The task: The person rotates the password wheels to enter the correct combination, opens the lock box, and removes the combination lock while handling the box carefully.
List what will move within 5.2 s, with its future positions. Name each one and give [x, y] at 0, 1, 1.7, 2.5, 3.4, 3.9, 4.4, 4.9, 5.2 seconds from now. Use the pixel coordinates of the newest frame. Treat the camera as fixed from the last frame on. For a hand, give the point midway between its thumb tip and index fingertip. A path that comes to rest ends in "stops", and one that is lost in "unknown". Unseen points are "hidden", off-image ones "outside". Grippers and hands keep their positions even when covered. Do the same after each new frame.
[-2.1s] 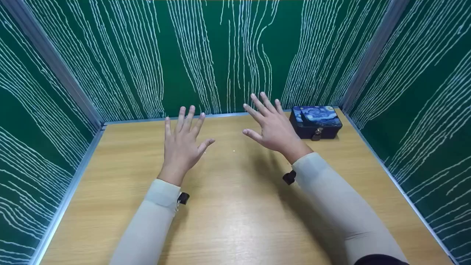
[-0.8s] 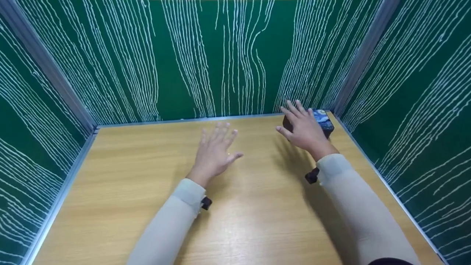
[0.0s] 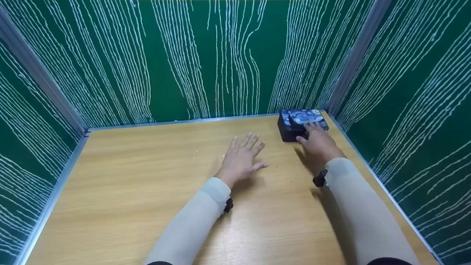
Starry Night tin lock box: [302, 123] [235, 137] [219, 146] stops
small combination padlock: hidden [235, 158] [221, 168] [223, 169] [224, 173] [222, 172] [219, 169] [221, 165] [220, 163]
left hand: [275, 151] [234, 147] [224, 154] [229, 171] [230, 170] [230, 168] [229, 167] [228, 165] [226, 159]
right hand: [309, 128] [250, 146] [235, 158] [239, 170] [237, 169] [236, 170] [231, 168] [233, 165] [233, 163]

